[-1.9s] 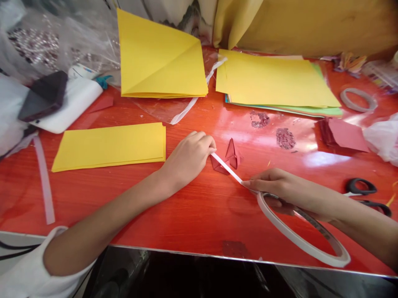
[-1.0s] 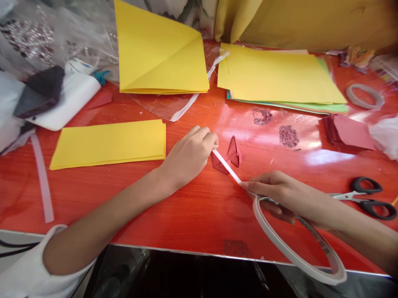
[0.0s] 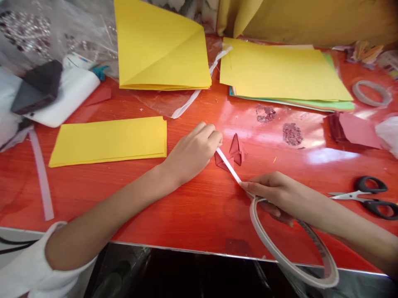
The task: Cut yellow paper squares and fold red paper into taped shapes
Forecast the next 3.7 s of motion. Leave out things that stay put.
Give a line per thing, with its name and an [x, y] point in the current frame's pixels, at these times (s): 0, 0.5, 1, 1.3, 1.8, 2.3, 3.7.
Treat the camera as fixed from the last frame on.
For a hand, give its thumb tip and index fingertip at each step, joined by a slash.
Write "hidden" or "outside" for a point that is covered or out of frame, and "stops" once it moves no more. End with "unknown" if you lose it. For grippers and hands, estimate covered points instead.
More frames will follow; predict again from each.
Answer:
large white tape roll: [294, 241] [296, 241] [295, 242] [295, 242] [299, 243] [298, 244] [287, 230]
folded red paper with tape strip: [223, 161] [223, 161] [223, 161] [223, 161] [223, 161] [225, 162] [228, 172]
left hand: [218, 143]/[216, 147] [219, 142]/[217, 147] [217, 141]/[217, 147] [218, 142]/[216, 147] [219, 141]/[218, 145] [217, 148]/[222, 156] [231, 174]/[225, 163]

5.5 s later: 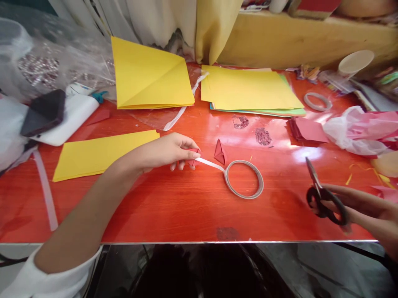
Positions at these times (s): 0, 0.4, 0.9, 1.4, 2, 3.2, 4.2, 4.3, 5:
black-handled scissors: hidden [227, 213] [220, 190] [226, 183] [255, 153] [241, 170] [242, 173] [241, 174] [237, 179]
folded red paper with tape strip: [193, 158] [195, 156] [197, 157] [194, 150] [230, 157] [222, 146] [218, 146] [216, 146] [211, 150]
left hand: [203, 157]/[200, 161] [204, 154]/[204, 152] [203, 156]/[205, 154] [199, 149]/[199, 151] [217, 160]/[226, 154] [220, 146]/[221, 143] [216, 145]/[215, 143] [216, 145]/[214, 143] [210, 145]/[214, 147]

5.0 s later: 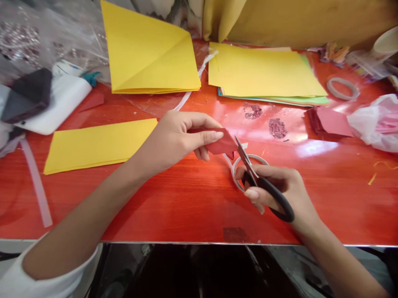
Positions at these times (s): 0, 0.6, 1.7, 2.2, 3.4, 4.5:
black-handled scissors: [258, 181] [277, 159] [237, 172] [233, 173] [265, 141] [259, 143]
folded red paper with tape strip: [221, 142] [217, 144] [220, 149] hidden [198, 145] [198, 145]
left hand: [221, 136]/[227, 139] [214, 139]/[223, 145] [231, 153]/[235, 149] [226, 151]/[223, 147] [187, 119]/[183, 122] [190, 128]/[184, 129]
right hand: [237, 190]/[240, 187] [267, 161]/[254, 152] [234, 173]/[235, 156] [233, 172]/[233, 155] [260, 147]/[256, 138] [257, 149]/[251, 140]

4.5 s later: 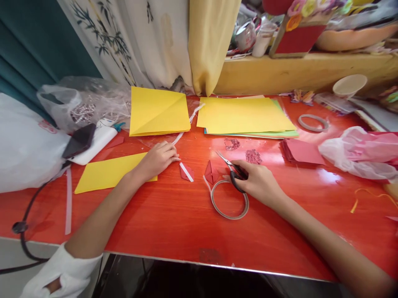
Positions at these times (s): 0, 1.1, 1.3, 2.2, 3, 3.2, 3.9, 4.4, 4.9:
black-handled scissors: [234, 171] [235, 186] [231, 189] [225, 196] [224, 196] [224, 196] [222, 195] [227, 193] [232, 185]
folded red paper with tape strip: [185, 172] [192, 169] [192, 169] [199, 174] [203, 185] [203, 186] [202, 186] stops
left hand: [180, 160]/[177, 160] [197, 168]/[194, 171] [198, 166]/[194, 172] [201, 174]/[201, 173] [206, 185]/[203, 194] [207, 186]/[202, 196] [207, 184]/[202, 195] [203, 179]/[199, 192] [195, 184]/[203, 188]
right hand: [232, 176]/[230, 169] [219, 191]/[219, 177] [216, 198]/[215, 186] [208, 207]/[208, 194] [210, 209]/[220, 207] [209, 208]/[217, 207] [209, 204]/[212, 199] [214, 202]/[209, 176] [215, 193]/[218, 184]

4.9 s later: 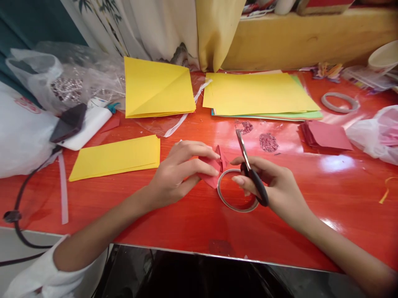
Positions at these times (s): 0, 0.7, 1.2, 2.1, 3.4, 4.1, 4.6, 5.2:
black-handled scissors: [250, 171] [244, 193] [243, 199] [241, 198] [244, 199] stops
folded red paper with tape strip: [211, 171] [204, 169] [198, 161] stops
left hand: [206, 171]/[216, 176] [201, 168]/[207, 170] [194, 165]/[199, 163] [194, 167]/[208, 167] [196, 165]/[201, 161] [196, 165]/[200, 162] [194, 164]/[199, 162] [197, 165]/[199, 165]
right hand: [230, 181]/[231, 170] [231, 208]/[228, 202] [226, 223]/[231, 211] [225, 222]/[229, 209] [230, 223]/[231, 211] [226, 222]/[226, 207] [227, 221]/[227, 208] [229, 220]/[228, 210]

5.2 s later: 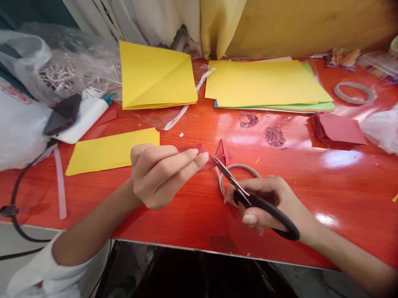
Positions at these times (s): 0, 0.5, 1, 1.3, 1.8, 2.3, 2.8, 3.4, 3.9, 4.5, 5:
black-handled scissors: [249, 199] [248, 197] [248, 197] [245, 184] [245, 164] [243, 169] [253, 155] [256, 150] [271, 146] [273, 143] [282, 139]
folded red paper with tape strip: [201, 157] [202, 157] [202, 157] [202, 151] [193, 166] [192, 162] [192, 162] [199, 175] [194, 175] [198, 171] [198, 171]
left hand: [199, 160]/[202, 160] [198, 160]/[202, 161] [198, 160]/[201, 162] [197, 155]/[203, 151] [207, 158]/[205, 153] [218, 166]/[216, 165] [200, 168]/[196, 155] [205, 177]/[204, 175] [196, 168]/[195, 164] [195, 158]/[194, 157] [195, 148]/[194, 148]
right hand: [234, 220]/[232, 207] [231, 222]/[231, 208] [228, 225]/[235, 211] [224, 197]/[231, 194] [250, 168]/[244, 150] [247, 170]/[243, 145] [257, 163]/[253, 139] [252, 161]/[251, 140] [251, 150]/[251, 140] [256, 147]/[253, 140] [264, 145]/[270, 131]

